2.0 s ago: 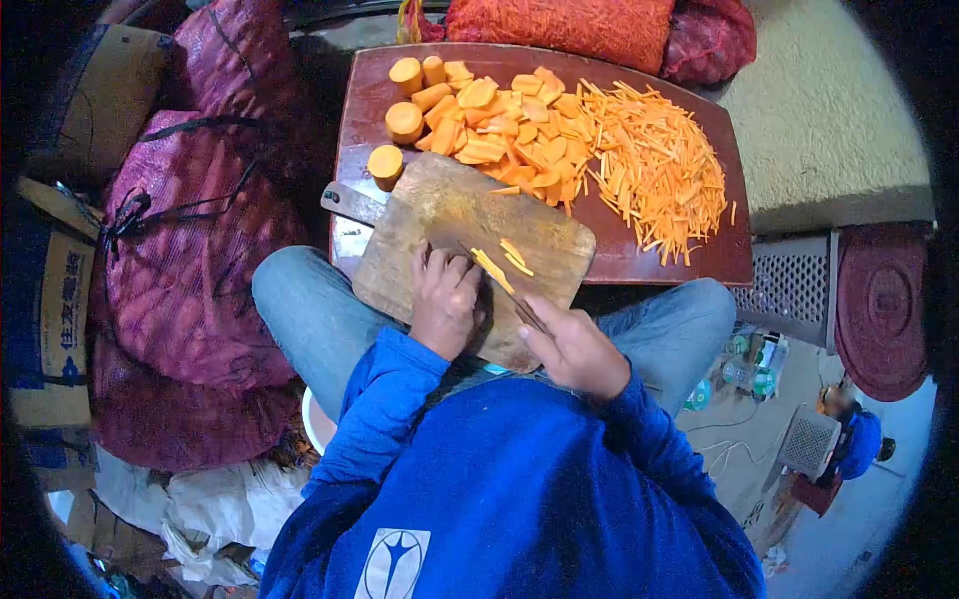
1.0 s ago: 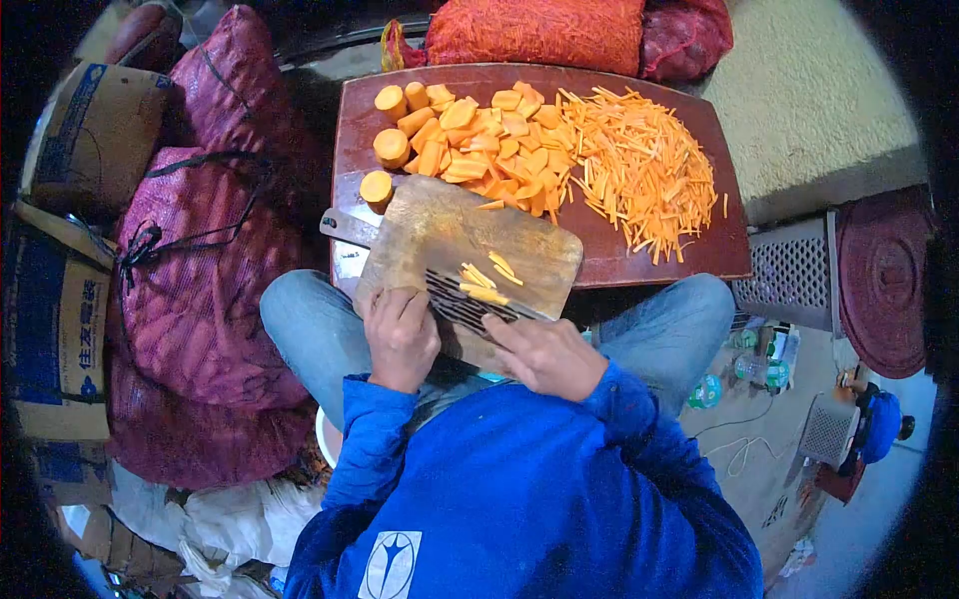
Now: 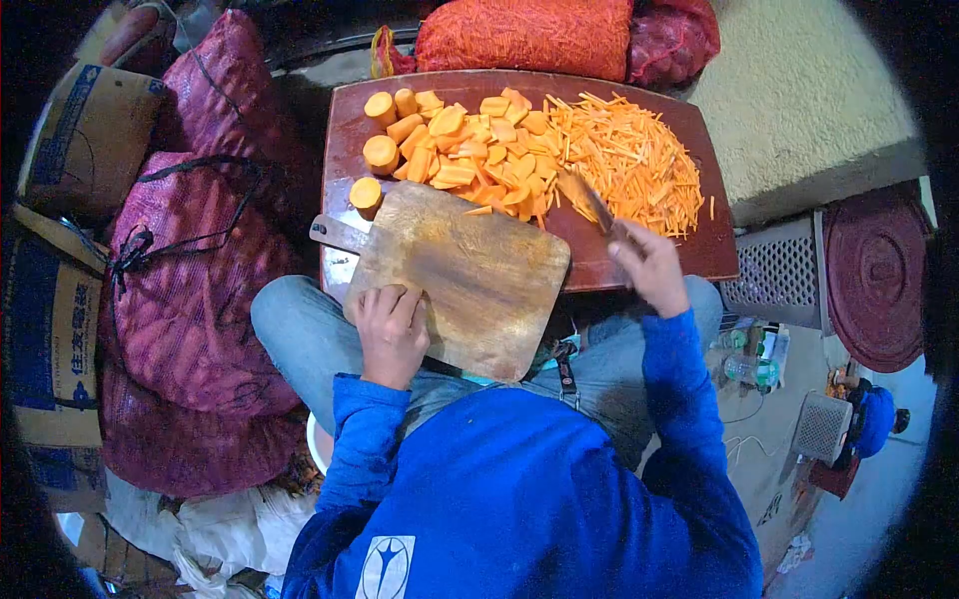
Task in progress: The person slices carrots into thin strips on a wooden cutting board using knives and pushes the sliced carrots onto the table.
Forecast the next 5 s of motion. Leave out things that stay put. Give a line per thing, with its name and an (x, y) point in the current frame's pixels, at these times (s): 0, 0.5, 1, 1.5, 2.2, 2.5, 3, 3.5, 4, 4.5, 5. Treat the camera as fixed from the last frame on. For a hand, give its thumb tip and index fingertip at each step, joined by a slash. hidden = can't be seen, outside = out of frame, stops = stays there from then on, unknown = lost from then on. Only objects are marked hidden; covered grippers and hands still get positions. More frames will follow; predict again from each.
cleaver with striped blade and wooden handle: (596, 207) (578, 195) (590, 209) stops
left hand: (417, 306)/(419, 293) (424, 312)/(426, 294) (440, 337)/(447, 320) (439, 329)/(441, 317) stops
right hand: (613, 245)/(612, 224) (582, 238)/(582, 209) outside outside (769, 598)/outside (712, 572)/(682, 580) outside (636, 579)/(607, 590) (690, 569)/(665, 584) outside outside

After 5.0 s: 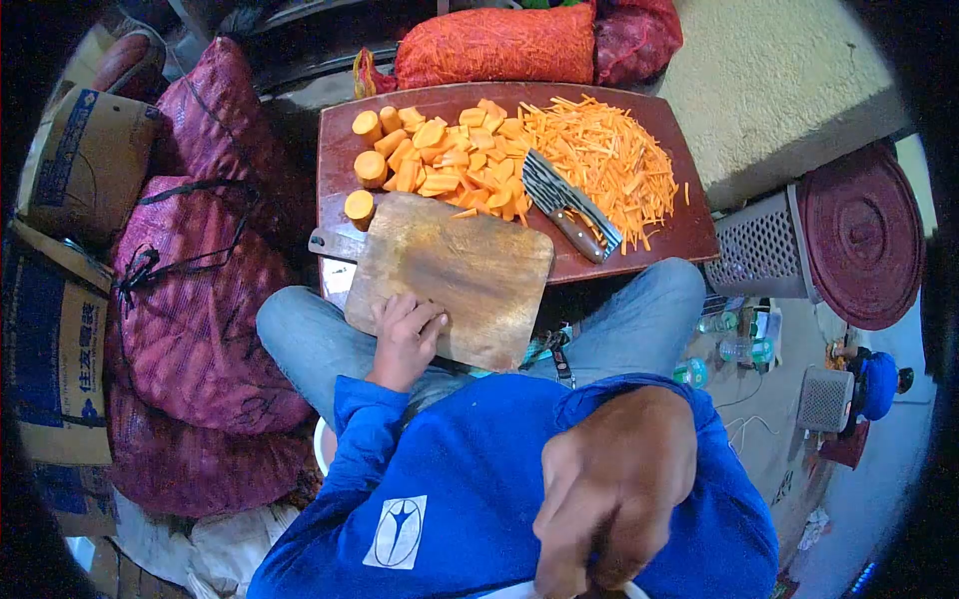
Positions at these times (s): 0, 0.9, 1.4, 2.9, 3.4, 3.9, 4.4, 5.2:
right hand: (629, 568)/(614, 584) (624, 571)/(608, 580) (652, 575)/(619, 589) (635, 571)/(607, 548) (623, 573)/(586, 545) (635, 564)/(583, 538) (653, 461)/(587, 482) (591, 507)/(573, 489)

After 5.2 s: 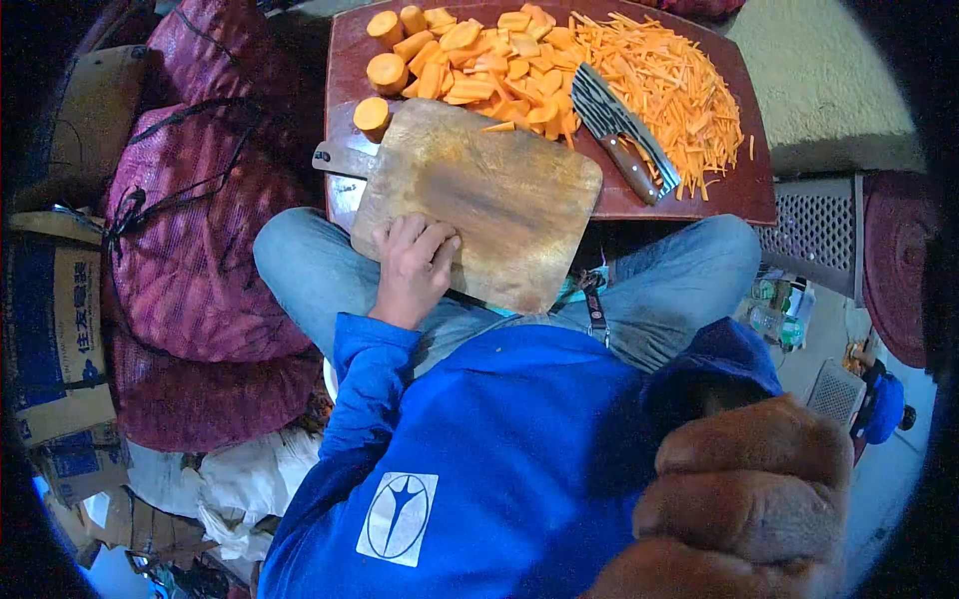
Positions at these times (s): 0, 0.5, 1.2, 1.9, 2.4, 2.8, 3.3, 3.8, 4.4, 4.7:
cleaver with striped blade and wooden handle: (622, 130) (622, 130) (622, 130) (617, 124) (613, 123) (619, 114) (531, 212) (509, 201) (498, 188) (501, 200)
carrot slice cut into strips: hidden hidden hidden hidden (503, 68) (494, 176) (490, 187) stops
left hand: (454, 241)/(454, 233) (450, 245)/(449, 235) (350, 257)/(340, 245) (438, 131)/(437, 106) (505, 72)/(511, 64) (488, 167)/(487, 153) (480, 225)/(488, 192) stops
right hand: (611, 571)/(598, 578) (617, 541)/(604, 534) (681, 289)/(697, 261) (636, 193)/(641, 151) (626, 190)/(632, 153) (644, 149)/(654, 135) (563, 258)/(558, 218) (536, 255)/(532, 205) (523, 237)/(518, 193) (527, 248)/(523, 204)

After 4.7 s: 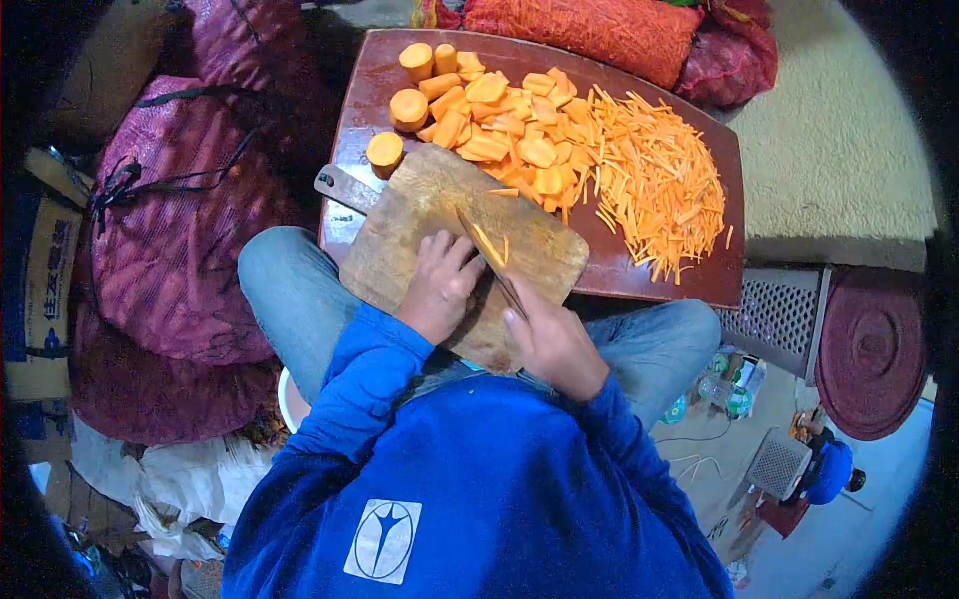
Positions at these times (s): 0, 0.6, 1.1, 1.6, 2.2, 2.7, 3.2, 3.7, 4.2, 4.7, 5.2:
cleaver with striped blade and wooden handle: (493, 264) (487, 254) (503, 285) (504, 288) (476, 254) (480, 268) (514, 273) (508, 315) (541, 295) (512, 296) (547, 297)
carrot slice cut into strips: (487, 250) (484, 247) (489, 259) (489, 262) (473, 244) (477, 249) (480, 245) (496, 257) (484, 251) (474, 253) (523, 242)
left hand: (474, 281)/(485, 256) (472, 279)/(477, 255) (468, 282)/(474, 258) (464, 285)/(472, 259) (464, 287)/(472, 262) (461, 286)/(465, 263) (458, 270)/(461, 251) (491, 273)/(499, 219) (437, 258)/(429, 232) (458, 268)/(461, 241) (509, 251)/(525, 228)
right hand: (513, 316)/(515, 274) (504, 306)/(502, 262) (515, 331)/(518, 284) (517, 337)/(518, 297) (492, 306)/(492, 260) (498, 314)/(493, 276) (527, 326)/(528, 281) (511, 361)/(498, 316) (563, 334)/(555, 303) (541, 307)/(520, 292) (582, 298)/(554, 283)

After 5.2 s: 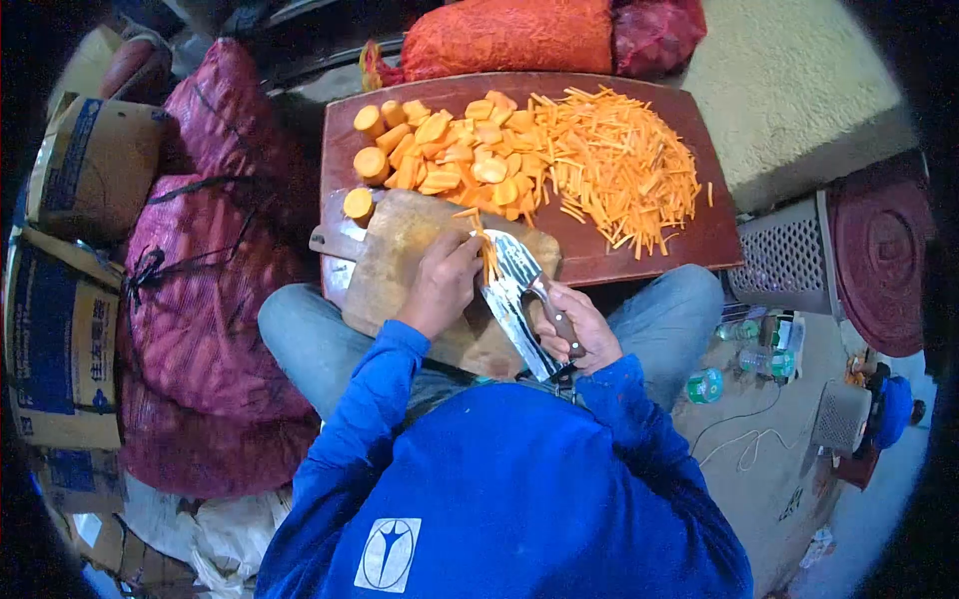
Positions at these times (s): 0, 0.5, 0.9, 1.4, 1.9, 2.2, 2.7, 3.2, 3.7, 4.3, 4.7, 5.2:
cleaver with striped blade and wooden handle: (524, 297) (632, 194) (618, 214) (478, 317) (636, 232) (600, 240) (596, 238) (517, 280) (510, 293) (496, 298) (495, 318) (490, 314)
carrot slice cut into strips: (487, 252) (592, 199) hidden hidden hidden hidden hidden hidden hidden hidden hidden hidden
oval carrot slice: (489, 169) (489, 169) (489, 169) (489, 169) (489, 169) (482, 159) (469, 176) (456, 263) (451, 265) (464, 282) stops
small carrot slice: hidden hidden hidden hidden hidden hidden hidden (455, 291) (413, 265) stops
left hand: (475, 262)/(482, 238) (570, 208)/(590, 180) (566, 210)/(581, 178) (395, 236)/(387, 228) (473, 229)/(472, 213) (487, 180)/(499, 159) (484, 177)/(484, 172) (447, 297)/(450, 274) (405, 274)/(409, 243) (456, 309)/(460, 283) stops
right hand: (552, 288)/(527, 281) (646, 207)/(637, 191) (628, 230)/(617, 215) (506, 345)/(495, 328) (650, 243)/(640, 226) (618, 251)/(608, 234) (608, 251)/(598, 234) (538, 319)/(532, 288) (527, 325)/(521, 295) (516, 340)/(513, 308) (517, 364)/(513, 325) (508, 352)/(502, 316)

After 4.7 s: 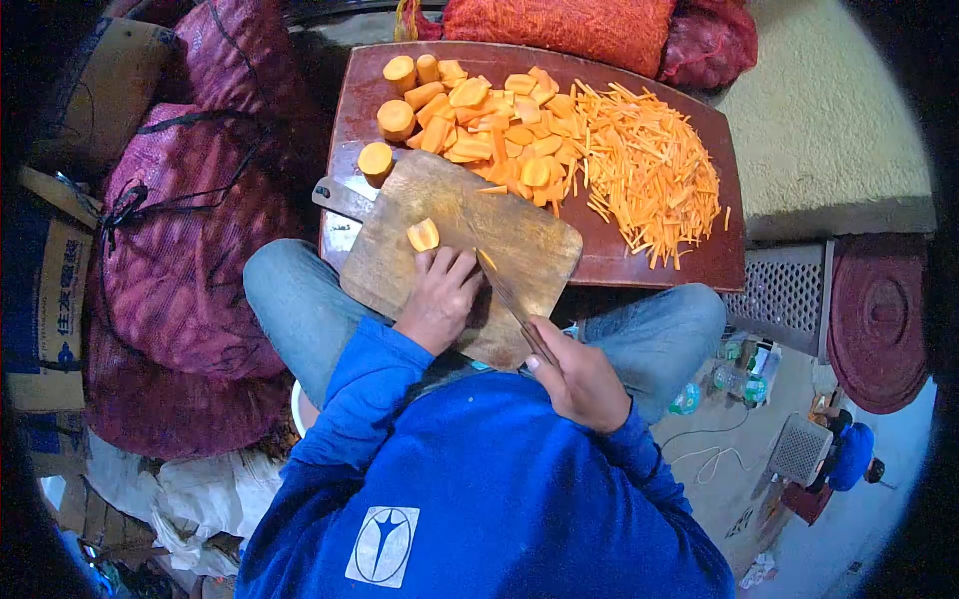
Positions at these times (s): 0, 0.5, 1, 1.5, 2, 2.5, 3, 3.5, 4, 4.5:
cleaver with striped blade and wooden handle: (515, 310) (511, 304) (509, 303) (490, 283) (484, 279) (493, 289) (498, 301) (488, 291) (507, 286) (531, 271)
oval carrot slice: (484, 264) (483, 268) (482, 267) (483, 264) (479, 259) (478, 260) (479, 261) (479, 258) (478, 260) (509, 236)
left hand: (470, 296)/(478, 273) (467, 295)/(477, 265) (464, 294)/(475, 266) (463, 293)/(474, 268) (465, 295)/(473, 270) (460, 292)/(469, 266) (456, 292)/(464, 267) (459, 297)/(466, 268) (448, 278)/(449, 256) (438, 267)/(434, 244)
right hand: (532, 362)/(534, 320) (525, 348)/(523, 309) (520, 342)/(518, 306) (505, 326)/(504, 289) (504, 325)/(501, 289) (512, 341)/(510, 301) (513, 343)/(510, 304) (509, 333)/(507, 301) (527, 334)/(526, 302) (548, 316)/(545, 288)

